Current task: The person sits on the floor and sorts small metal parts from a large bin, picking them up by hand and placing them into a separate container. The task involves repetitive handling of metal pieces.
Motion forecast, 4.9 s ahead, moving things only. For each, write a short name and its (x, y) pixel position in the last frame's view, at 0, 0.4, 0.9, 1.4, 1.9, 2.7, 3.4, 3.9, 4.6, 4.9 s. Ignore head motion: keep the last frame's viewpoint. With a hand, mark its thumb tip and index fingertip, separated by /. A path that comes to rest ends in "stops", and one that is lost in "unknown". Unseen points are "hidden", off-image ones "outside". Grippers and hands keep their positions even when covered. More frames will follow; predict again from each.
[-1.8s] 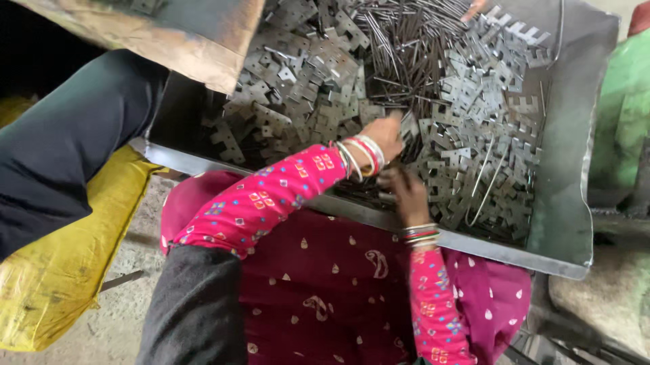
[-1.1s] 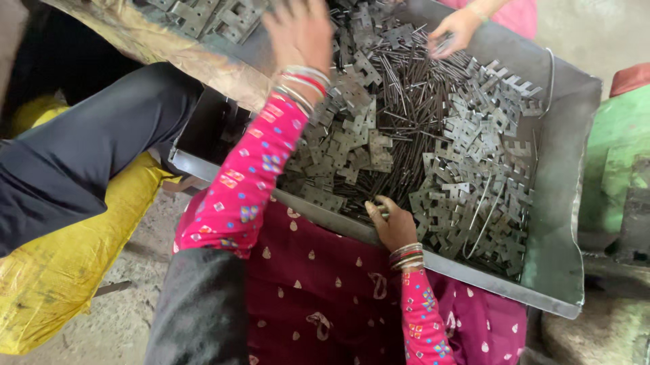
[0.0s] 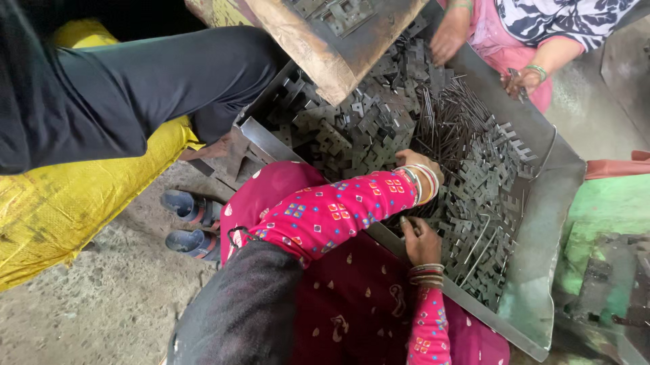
notched steel hinge leaf: hidden hidden hidden hidden hidden hidden hidden hidden (481, 244) (476, 223)
left hand: (418, 193)/(419, 182) (413, 192)/(417, 177) (412, 198)/(415, 182) (409, 197)/(411, 183) (413, 194)/(418, 185) (390, 169)/(387, 166) (393, 193)/(414, 177) (395, 198)/(415, 177) (397, 158)/(400, 147) (375, 134)/(371, 126)
right hand: (404, 219)/(408, 219) (407, 217)/(412, 216) (409, 218)/(413, 217) (410, 218)/(414, 216) (411, 217)/(414, 217) (429, 227)/(438, 226) (434, 262)/(435, 251) (426, 252)/(431, 247) (498, 243)/(489, 238) (467, 223)/(464, 222)

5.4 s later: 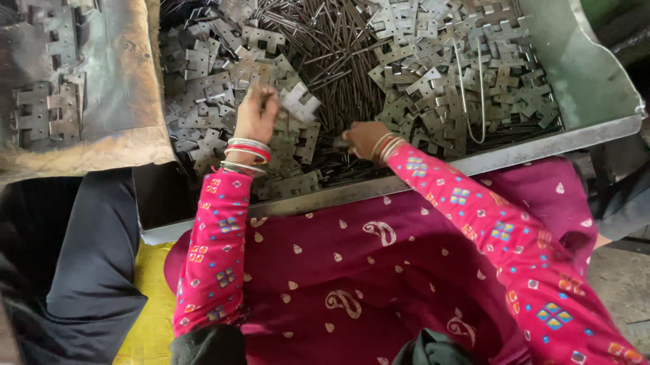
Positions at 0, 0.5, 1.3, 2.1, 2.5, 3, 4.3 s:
notched steel hinge leaf: (342, 143) (414, 102) (340, 109) (198, 94) (115, 85) (115, 85) hidden
notched steel hinge leaf: (298, 103) (307, 115) (330, 108) (185, 97) (100, 91) (100, 91) hidden
notched steel hinge leaf: hidden hidden hidden (390, 119) (398, 88) (399, 114) (397, 123)
left hand: (272, 93)/(275, 95) (296, 110)/(298, 102) (332, 126)/(335, 113) (151, 77)/(111, 57) (307, 130)/(305, 132) (318, 137)/(316, 128) (331, 101)/(327, 90)
right hand: (351, 148)/(348, 139) (406, 88)/(396, 95) (384, 131)/(397, 118) (388, 135)/(399, 124) (428, 82)/(427, 83) (398, 98)/(386, 119) (395, 104)/(380, 107)

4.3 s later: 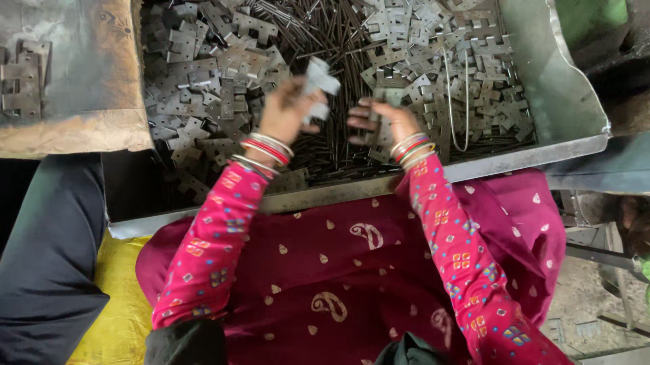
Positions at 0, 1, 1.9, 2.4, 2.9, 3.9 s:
notched steel hinge leaf: (380, 122) (280, 52) (76, 76) (76, 76) hidden hidden
notched steel hinge leaf: (318, 87) (273, 59) (58, 80) (58, 80) hidden hidden
notched steel hinge leaf: hidden hidden (372, 97) (403, 104) (347, 117) (325, 126)
notched steel hinge leaf: hidden hidden hidden hidden (270, 99) (299, 100)
left hand: (316, 97)/(311, 85) (266, 87)/(261, 62) (269, 111)/(268, 113) (276, 121)/(266, 107) (270, 101)/(261, 101) (296, 103)/(291, 100)
right hand: (378, 102)/(364, 105) (375, 133)/(382, 124) (398, 84)/(399, 83) (425, 78)/(396, 89) (348, 128)/(352, 120) (329, 138)/(334, 126)

